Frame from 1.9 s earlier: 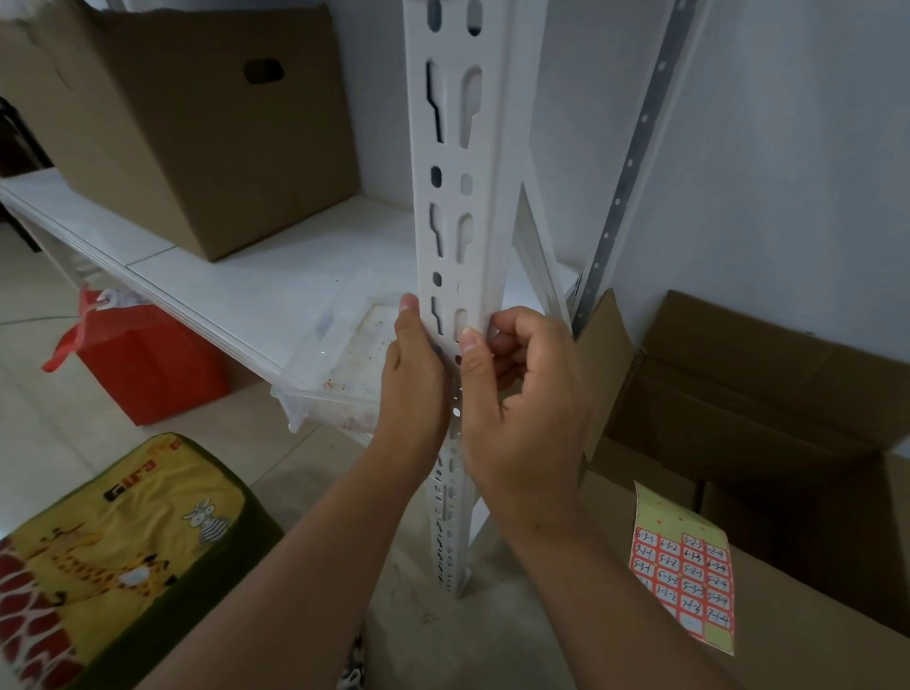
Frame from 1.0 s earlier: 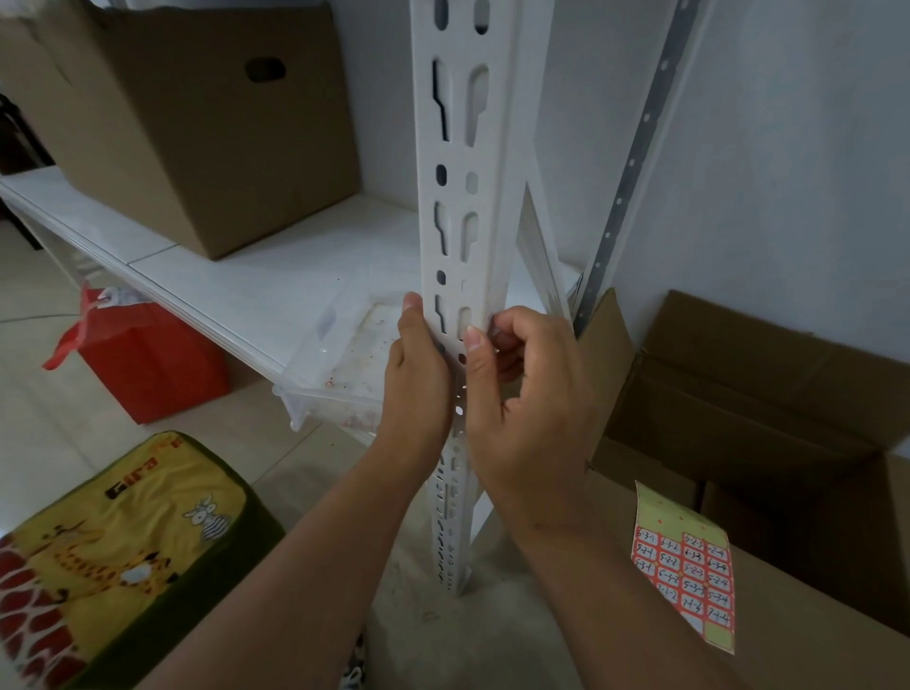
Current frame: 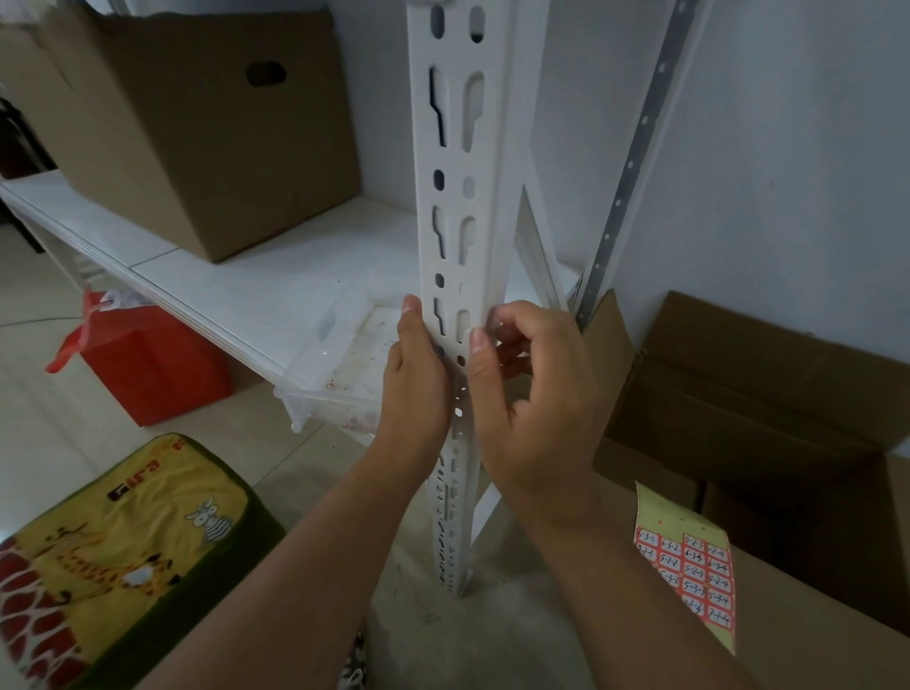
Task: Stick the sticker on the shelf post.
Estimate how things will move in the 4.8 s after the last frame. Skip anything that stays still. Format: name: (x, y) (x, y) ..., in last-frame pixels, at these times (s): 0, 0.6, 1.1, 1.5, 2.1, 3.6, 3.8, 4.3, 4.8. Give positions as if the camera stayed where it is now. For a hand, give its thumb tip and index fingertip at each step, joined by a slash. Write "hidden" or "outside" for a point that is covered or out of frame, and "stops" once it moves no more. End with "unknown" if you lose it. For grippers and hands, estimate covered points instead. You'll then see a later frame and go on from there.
left hand: (413, 298)/(497, 334) (412, 297)/(492, 328) (413, 297)/(493, 323) (414, 298)/(492, 341) (497, 322)/(434, 252) (488, 317)/(417, 245) stops
right hand: (486, 332)/(497, 321) (488, 339)/(493, 325) (490, 334)/(497, 321) (492, 334)/(494, 322) (545, 326)/(544, 295) (512, 369)/(470, 368) (518, 373)/(476, 372) (515, 368)/(471, 376) (514, 369)/(468, 371)

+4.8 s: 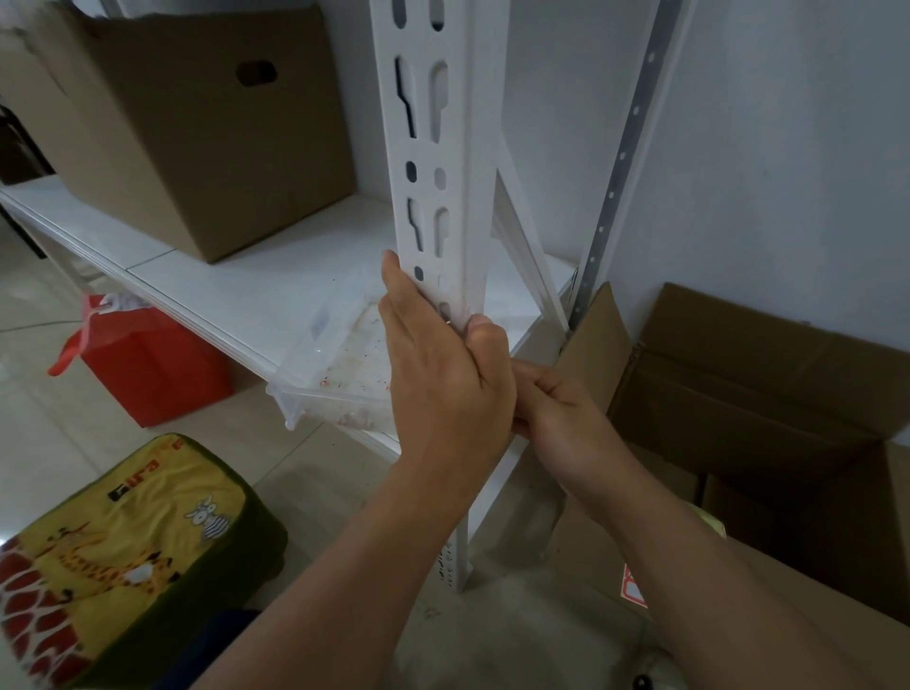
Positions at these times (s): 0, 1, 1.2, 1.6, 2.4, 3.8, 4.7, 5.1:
left hand: (476, 310)/(398, 239) (476, 315)/(398, 242) (483, 314)/(393, 238) (475, 309)/(397, 238) (469, 319)/(400, 249) (479, 318)/(389, 245) (500, 352)/(383, 248) (412, 322)/(406, 316)
right hand: (500, 361)/(453, 364) (500, 362)/(455, 368) (498, 360)/(453, 369) (499, 361)/(457, 363) (498, 357)/(454, 359) (499, 358)/(461, 368) (492, 359)/(477, 332) (492, 335)/(469, 313)

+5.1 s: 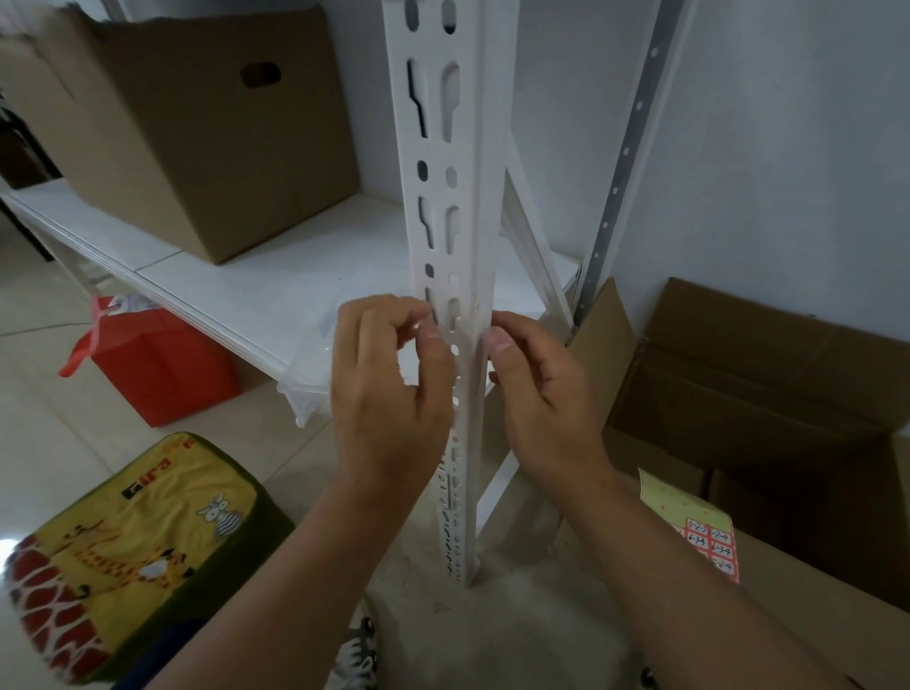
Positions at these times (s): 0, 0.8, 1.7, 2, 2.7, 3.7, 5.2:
left hand: (420, 318)/(413, 313) (438, 321)/(461, 315) (458, 325)/(480, 329) (350, 308)/(376, 326) (371, 302)/(376, 268) (476, 301)/(399, 235) (480, 321)/(395, 240)
right hand: (498, 330)/(475, 309) (483, 322)/(472, 302) (497, 336)/(503, 297) (498, 350)/(500, 322) (486, 359)/(467, 356) (514, 339)/(462, 365) (531, 343)/(471, 342)

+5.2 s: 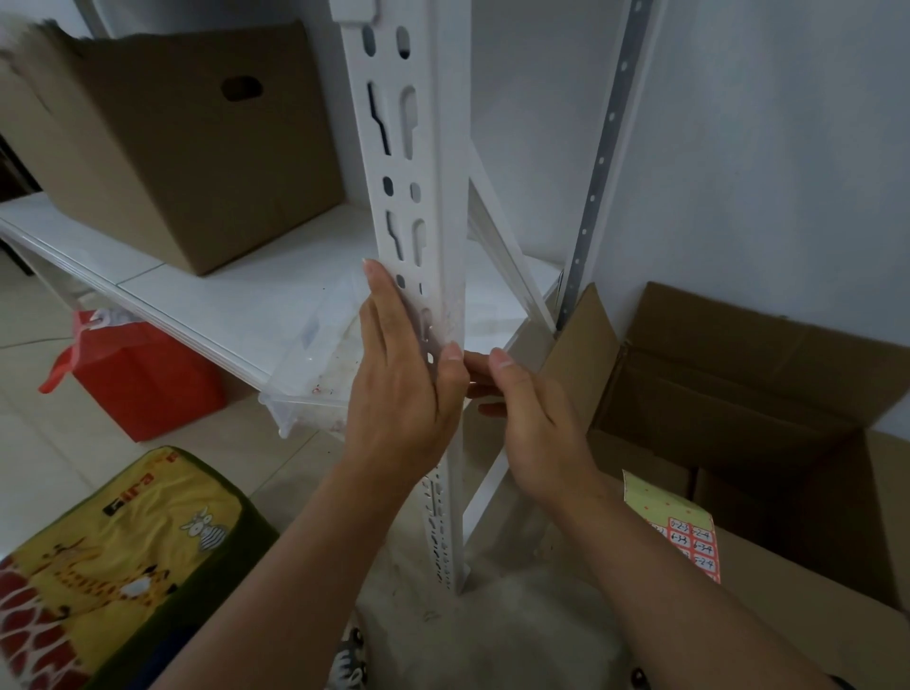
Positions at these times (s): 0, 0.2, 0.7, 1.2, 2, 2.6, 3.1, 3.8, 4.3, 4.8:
left hand: (455, 329)/(369, 252) (449, 325)/(367, 255) (445, 331)/(366, 260) (444, 324)/(370, 254) (445, 319)/(376, 253) (449, 312)/(401, 248) (415, 311)/(395, 261) (371, 305)/(400, 286) (377, 307)/(412, 311) (384, 295)/(430, 315)
right hand: (505, 350)/(448, 350) (503, 351)/(447, 350) (505, 352)/(450, 352) (503, 350)/(448, 350) (504, 353)/(445, 355) (498, 350)/(446, 357) (468, 345)/(444, 327) (459, 334)/(462, 315) (447, 336)/(452, 331) (451, 337)/(459, 327)

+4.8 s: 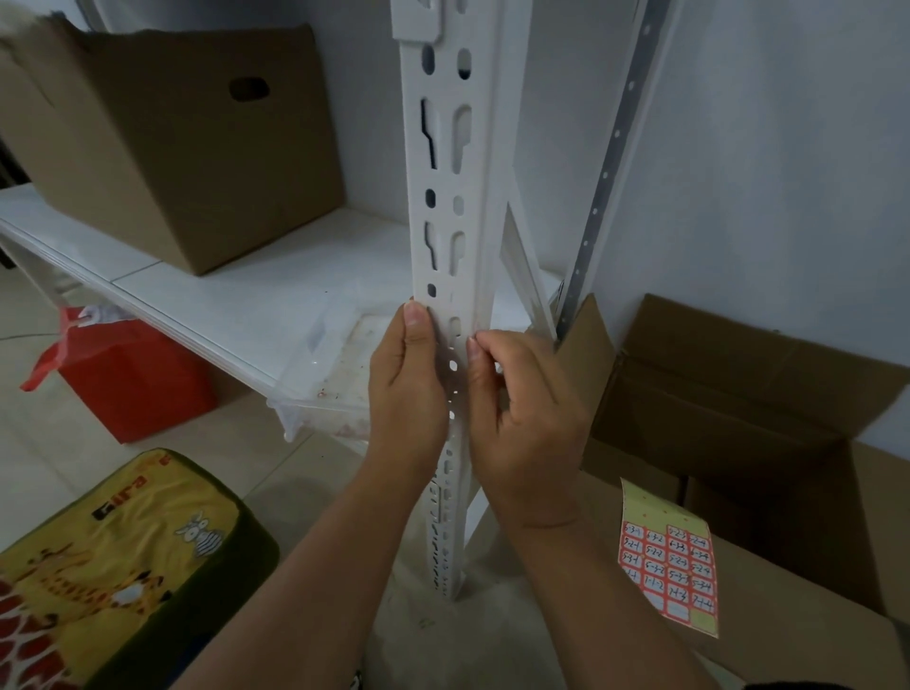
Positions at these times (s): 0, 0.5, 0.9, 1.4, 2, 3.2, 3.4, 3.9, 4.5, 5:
right hand: (476, 349)/(482, 339) (475, 349)/(479, 337) (479, 350)/(480, 347) (479, 354)/(483, 347) (476, 353)/(478, 351) (445, 340)/(486, 317) (449, 344)/(483, 320) (453, 348)/(481, 325) (453, 350)/(487, 319) (464, 342)/(481, 318)

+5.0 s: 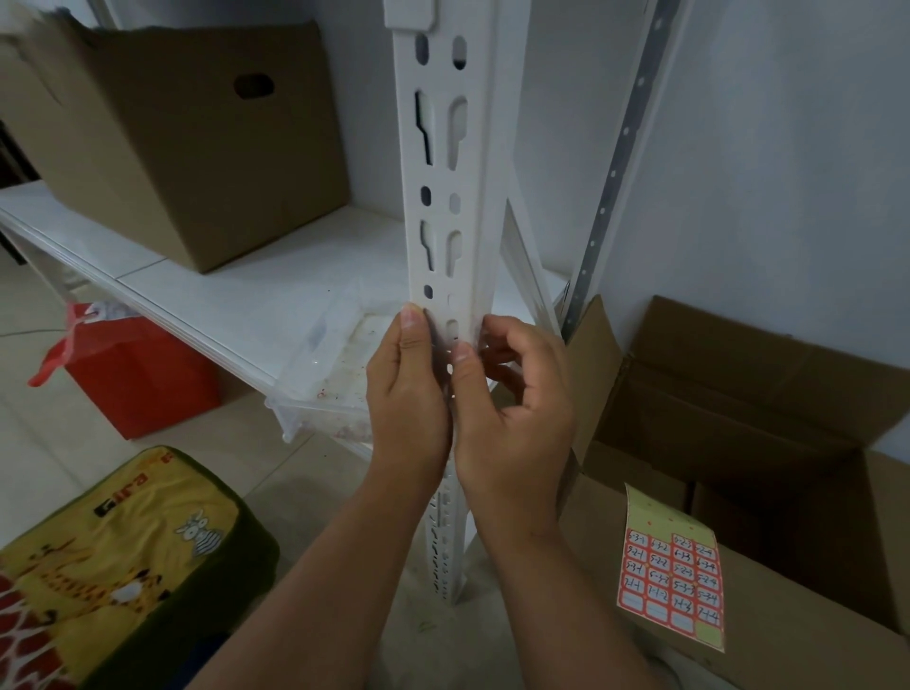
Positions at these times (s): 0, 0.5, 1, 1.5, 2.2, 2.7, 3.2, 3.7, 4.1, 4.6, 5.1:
left hand: (408, 312)/(460, 329) (410, 307)/(462, 327) (407, 308)/(462, 322) (408, 310)/(462, 326) (409, 307)/(463, 319) (409, 308)/(464, 322) (410, 307)/(462, 327) (410, 306)/(456, 329) (410, 309)/(464, 323) (484, 324)/(409, 264) (469, 329)/(390, 258)
right hand: (465, 342)/(483, 317) (469, 340)/(487, 312) (473, 338)/(481, 322) (474, 341)/(482, 327) (473, 339)/(480, 328) (471, 337)/(488, 319) (476, 337)/(490, 318) (473, 346)/(479, 339) (473, 348)/(493, 345) (571, 351)/(533, 360) (532, 346)/(476, 363)

